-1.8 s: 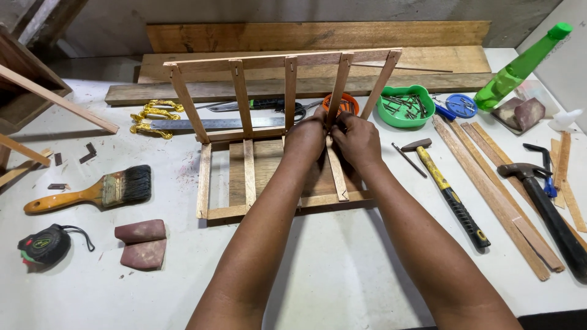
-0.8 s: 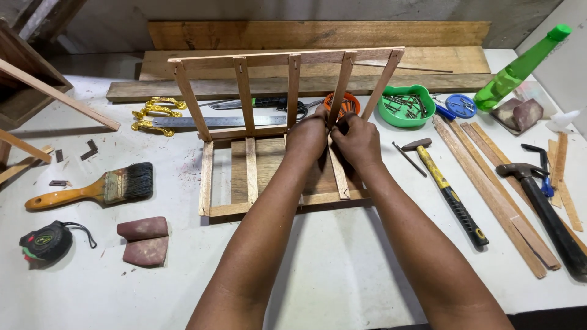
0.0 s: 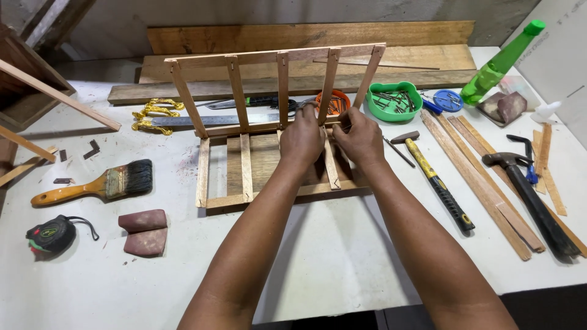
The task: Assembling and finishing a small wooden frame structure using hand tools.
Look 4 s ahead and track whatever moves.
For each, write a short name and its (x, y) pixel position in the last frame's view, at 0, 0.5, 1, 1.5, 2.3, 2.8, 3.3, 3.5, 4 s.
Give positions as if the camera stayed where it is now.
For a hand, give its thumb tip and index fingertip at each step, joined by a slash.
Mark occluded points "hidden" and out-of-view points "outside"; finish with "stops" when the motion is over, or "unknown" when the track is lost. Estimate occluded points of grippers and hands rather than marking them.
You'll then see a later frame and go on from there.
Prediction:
small hammer with yellow and black handle: (434, 179) (431, 174) (428, 168) (424, 159) (372, 134) (370, 131) stops
left hand: (320, 129)/(311, 105) (392, 146)/(392, 130) (418, 157)/(419, 151) (411, 152)/(410, 140) (329, 107)/(325, 97) (325, 125)/(313, 111) (324, 119)/(318, 115) stops
right hand: (335, 125)/(343, 120) (396, 142)/(404, 138) (423, 167)/(426, 152) (413, 154)/(416, 138) (364, 126)/(357, 114) (359, 127)/(358, 115) (356, 128)/(356, 117) (355, 127)/(355, 117) (357, 125)/(352, 107)

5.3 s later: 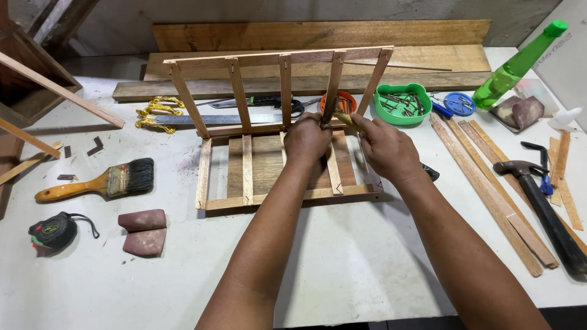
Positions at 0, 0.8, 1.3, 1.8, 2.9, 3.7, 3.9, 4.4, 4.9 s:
small hammer with yellow and black handle: (381, 143) (382, 143) (379, 140) (382, 142) (382, 148) (440, 175) (447, 182) (454, 195) (451, 190)
left hand: (329, 127)/(323, 120) (329, 127)/(325, 121) (328, 125)/(322, 121) (327, 125)/(324, 122) (337, 132)/(320, 126) (416, 165)/(410, 151) (430, 168)/(426, 152) (425, 163)/(423, 150) (288, 130)/(284, 127)
right hand: (362, 137)/(354, 114) (363, 138)/(355, 116) (362, 135)/(354, 112) (365, 133)/(359, 110) (374, 145)/(371, 122) (435, 172)/(440, 158) (447, 175)/(452, 164) (435, 165)/(439, 146) (304, 133)/(302, 120)

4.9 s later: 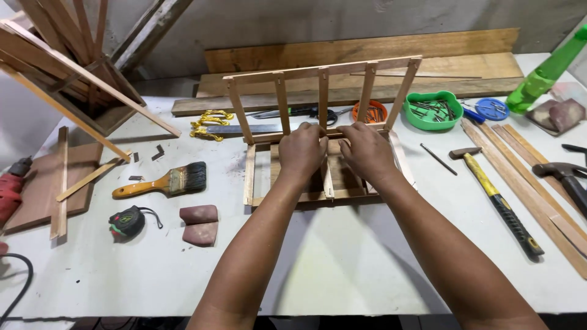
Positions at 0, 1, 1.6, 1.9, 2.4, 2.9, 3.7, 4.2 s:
shorter thin wooden strip: (518, 172) (518, 172) (518, 172) (518, 172) (518, 172) (518, 162) (536, 155) (542, 146)
left hand: (326, 138)/(322, 135) (315, 137)/(312, 137) (326, 143)/(315, 132) (364, 152)/(356, 144) (477, 185)/(474, 174) (529, 192)/(535, 178) (543, 189)/(536, 174) (554, 180)/(540, 172)
right hand: (341, 140)/(340, 128) (324, 142)/(325, 135) (331, 143)/(334, 133) (365, 151)/(371, 145) (482, 189)/(486, 175) (535, 202)/(550, 185) (541, 199)/(561, 185) (553, 190)/(560, 177)

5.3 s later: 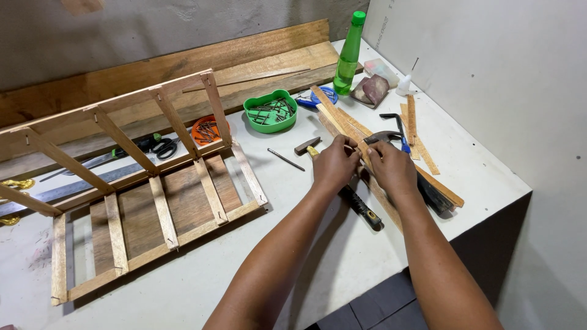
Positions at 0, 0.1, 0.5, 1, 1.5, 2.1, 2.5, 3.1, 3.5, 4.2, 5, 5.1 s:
long thin wooden strip: (363, 157) (363, 158) (364, 162) (362, 159) (365, 154) (342, 162) (250, 160) (8, 234) outside outside outside outside
shorter thin wooden strip: (345, 126) (350, 121) (341, 118) (345, 125) (345, 126) (224, 193) stops
left hand: (359, 153)/(352, 147) (358, 157)/(353, 150) (359, 143)/(354, 142) (352, 159)/(350, 148) (357, 158)/(352, 151) (338, 145)/(333, 140) (250, 146)/(251, 137) (13, 224)/(18, 207) outside outside outside outside
right hand: (367, 150)/(369, 153) (370, 148)/(374, 151) (366, 143)/(369, 141) (364, 159)/(370, 141) (368, 155)/(371, 149) (341, 144)/(333, 138) (259, 143)/(250, 135) (33, 212)/(25, 197) outside outside outside/(2, 242) (8, 250)/(10, 236)

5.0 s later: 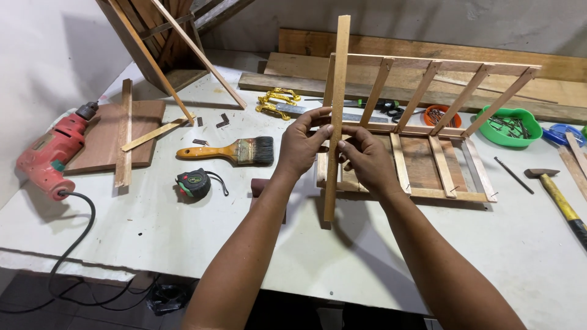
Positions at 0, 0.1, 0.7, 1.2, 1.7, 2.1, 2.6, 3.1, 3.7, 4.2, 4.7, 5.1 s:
long thin wooden strip: (336, 122) (339, 124) (340, 124) (332, 123) (391, 148) (400, 146) (399, 148) (404, 142) (399, 139) (399, 138) (398, 154) (401, 151)
left hand: (332, 126)/(331, 110) (335, 129)/(334, 112) (335, 132)/(334, 116) (306, 117)/(272, 97) (309, 131)/(306, 121) (320, 136)/(318, 133) (322, 139)/(319, 135) (323, 138)/(319, 136) (324, 131)/(316, 126) (328, 130)/(320, 129) (322, 142)/(312, 142) (350, 151)/(350, 144)
right hand: (340, 142)/(335, 133) (342, 141)/(339, 132) (343, 144)/(340, 135) (346, 142)/(351, 130) (395, 153)/(393, 141) (414, 146)/(414, 145) (413, 152)/(413, 144) (413, 148)/(418, 143) (414, 142)/(415, 136) (415, 139)/(418, 134) (408, 156)/(411, 150) (400, 162)/(402, 156)

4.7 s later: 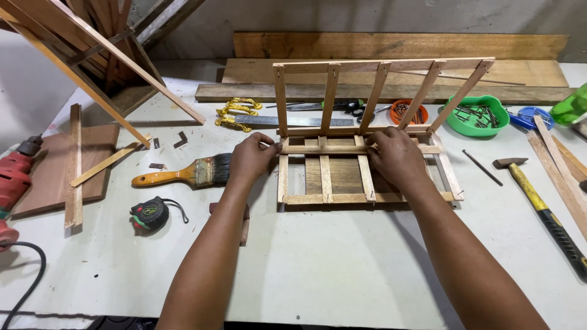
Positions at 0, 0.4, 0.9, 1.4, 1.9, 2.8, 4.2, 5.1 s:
long thin wooden strip: (359, 149) (360, 146) (361, 139) stops
shorter thin wooden strip: (561, 166) (561, 166) (561, 166) (561, 166) (561, 166) (561, 166) (561, 166) (576, 170)
left hand: (280, 146)/(271, 146) (310, 152)/(309, 144) (310, 147)/(310, 143) (309, 145)/(306, 140) (307, 144)/(304, 140) (315, 157)/(315, 145) (531, 200)/(532, 188) outside
right hand: (368, 150)/(371, 143) (361, 158)/(363, 150) (356, 162)/(366, 142) (353, 163)/(365, 142) (354, 164)/(365, 145) (358, 164)/(367, 148) (535, 207)/(549, 187) outside

